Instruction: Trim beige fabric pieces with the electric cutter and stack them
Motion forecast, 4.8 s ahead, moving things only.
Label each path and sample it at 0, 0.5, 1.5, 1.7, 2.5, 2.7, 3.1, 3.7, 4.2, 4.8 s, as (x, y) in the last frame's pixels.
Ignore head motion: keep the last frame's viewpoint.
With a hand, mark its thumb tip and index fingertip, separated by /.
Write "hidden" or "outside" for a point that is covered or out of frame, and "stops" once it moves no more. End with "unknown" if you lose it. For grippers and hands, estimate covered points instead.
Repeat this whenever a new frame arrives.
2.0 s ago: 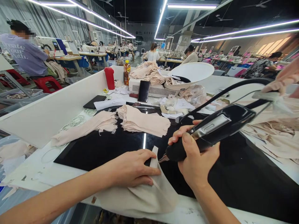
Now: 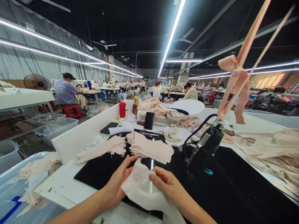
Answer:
beige fabric piece: (147, 192) (143, 157) (150, 145) stops
beige fabric piece: (102, 149) (102, 149) (107, 147) (107, 147) (132, 185) (132, 183) (133, 185) (132, 200) (139, 195) (145, 193)
left hand: (132, 155)/(140, 159) (137, 140)/(137, 138) (112, 143)/(110, 140) (111, 142)/(110, 139) (141, 173)/(140, 182) (142, 171)/(146, 184) (143, 171)/(140, 176) (150, 177)/(145, 185) (154, 173)/(152, 179) (164, 201)/(166, 202)
right hand: (149, 173)/(151, 183) (148, 154)/(149, 154) (158, 155)/(156, 153) (154, 159)/(151, 159) (146, 167)/(146, 172) (147, 171)/(146, 174) (162, 173)/(166, 167) (138, 214)/(145, 218) (151, 220)/(157, 223) (186, 215)/(182, 213)

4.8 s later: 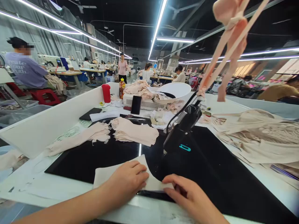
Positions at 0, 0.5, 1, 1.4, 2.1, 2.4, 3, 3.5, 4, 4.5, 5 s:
black electric cutter: (182, 128) (191, 130) (176, 128) (174, 128) (174, 128) (174, 128) (174, 128) (174, 128) (174, 128) (170, 129) (188, 134)
beige fabric piece: (128, 176) (134, 184) (133, 188) (133, 190) (131, 190) (131, 190) (131, 190) (132, 191) (132, 191) (132, 192) (127, 180)
left hand: (146, 179)/(149, 180) (152, 184)/(154, 183) (157, 180)/(155, 172) (157, 181)/(155, 172) (154, 181)/(154, 172) (153, 181)/(154, 173) (153, 181)/(153, 174) (153, 184)/(153, 174) (154, 183)/(153, 174) (155, 183)/(153, 173) (144, 173)/(146, 166)
right hand: (165, 187)/(162, 186) (177, 136)/(186, 126) (161, 131)/(172, 127) (160, 132)/(169, 128) (157, 133)/(169, 132) (157, 132)/(169, 131) (158, 133)/(169, 129) (158, 132)/(168, 129) (158, 132)/(168, 128) (156, 133)/(165, 129) (171, 137)/(180, 134)

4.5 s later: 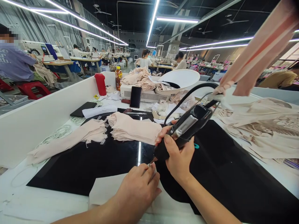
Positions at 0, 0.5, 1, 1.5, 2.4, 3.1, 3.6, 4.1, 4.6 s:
black electric cutter: (184, 129) (210, 136) (224, 149) (218, 148) (216, 147) (216, 147) (219, 148) (220, 147) (232, 152)
beige fabric piece: (135, 195) (129, 183) (118, 182) (114, 181) stops
left hand: (160, 185)/(157, 174) (147, 174)/(149, 166) (158, 194)/(161, 194) (159, 184)/(163, 193) (166, 180)/(162, 191) (165, 181)/(163, 192) (165, 182)/(163, 193) stops
right hand: (163, 133)/(174, 127) (184, 139)/(194, 133) (193, 153)/(206, 140) (187, 152)/(202, 146) (186, 150)/(199, 145) (187, 151)/(200, 143) (189, 152)/(202, 144) (188, 151)/(203, 146) (193, 155)/(208, 142)

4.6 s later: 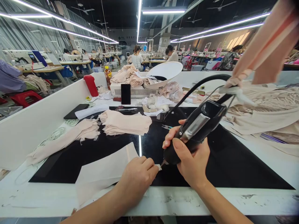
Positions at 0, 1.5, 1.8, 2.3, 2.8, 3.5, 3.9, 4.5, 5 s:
black electric cutter: (195, 129) (197, 131) (199, 131) (200, 131) (199, 132) (200, 132) (199, 132) (199, 127) (187, 128)
left hand: (154, 168)/(152, 176) (144, 168)/(147, 168) (144, 174)/(143, 173) (142, 173)/(142, 174) (144, 171)/(146, 173) (143, 170)/(145, 172) (143, 171)/(149, 171) (150, 175)/(151, 171) (152, 176)/(152, 170)
right hand: (168, 137)/(179, 124) (172, 139)/(182, 127) (173, 140)/(183, 127) (174, 140)/(183, 127) (172, 140)/(183, 128) (172, 142)/(182, 129) (173, 141)/(182, 129) (172, 135)/(183, 124) (163, 136)/(174, 124)

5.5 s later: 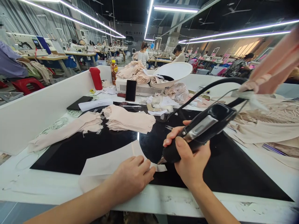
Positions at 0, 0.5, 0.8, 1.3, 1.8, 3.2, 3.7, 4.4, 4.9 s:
black electric cutter: (200, 130) (204, 131) (207, 136) (215, 137) (213, 138) (181, 122) (172, 119) (160, 123) (175, 120)
beige fabric piece: (114, 164) (114, 164) (115, 164) (115, 164) (114, 164) (131, 172) (128, 173) stops
left hand: (152, 174)/(152, 169) (152, 173)/(152, 170) (151, 174)/(154, 168) (151, 174)/(152, 170) (151, 173)/(152, 170) (145, 172)/(151, 154) (141, 174)/(148, 152) (138, 171)/(146, 154) (141, 171)/(138, 159)
right hand: (174, 134)/(186, 124) (179, 135)/(190, 126) (180, 142)/(188, 129) (184, 141)/(193, 130) (184, 141)/(193, 130) (163, 124)/(172, 122) (153, 125)/(163, 123) (142, 130)/(151, 125) (157, 124)/(166, 122)

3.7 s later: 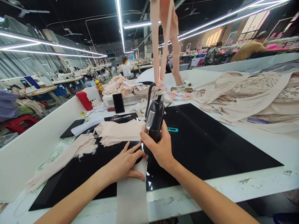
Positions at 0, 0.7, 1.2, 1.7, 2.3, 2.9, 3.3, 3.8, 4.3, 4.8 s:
black electric cutter: (154, 122) (144, 129) (156, 123) (156, 126) (154, 132) (154, 134) (161, 129) (155, 125) (158, 130) (171, 137)
beige fabric piece: (132, 187) (132, 191) (131, 188) (131, 188) (130, 191) (130, 190) (128, 195) (127, 192) (124, 190) (132, 191)
left hand: (145, 184)/(147, 159) (142, 181)/(146, 162) (144, 180)/(139, 169) (143, 182)/(139, 169) (141, 182)/(142, 166) (141, 182)/(146, 164) (136, 169)/(137, 169) (130, 184)/(137, 186) (127, 171)/(137, 168) (135, 167)/(139, 164)
right hand: (139, 133)/(148, 128) (129, 140)/(137, 133) (142, 131)/(150, 126) (141, 134)/(149, 129) (138, 142)/(146, 135) (139, 144)/(145, 138) (143, 138)/(151, 132) (136, 137)/(146, 127) (141, 142)/(148, 130) (153, 147)/(157, 135)

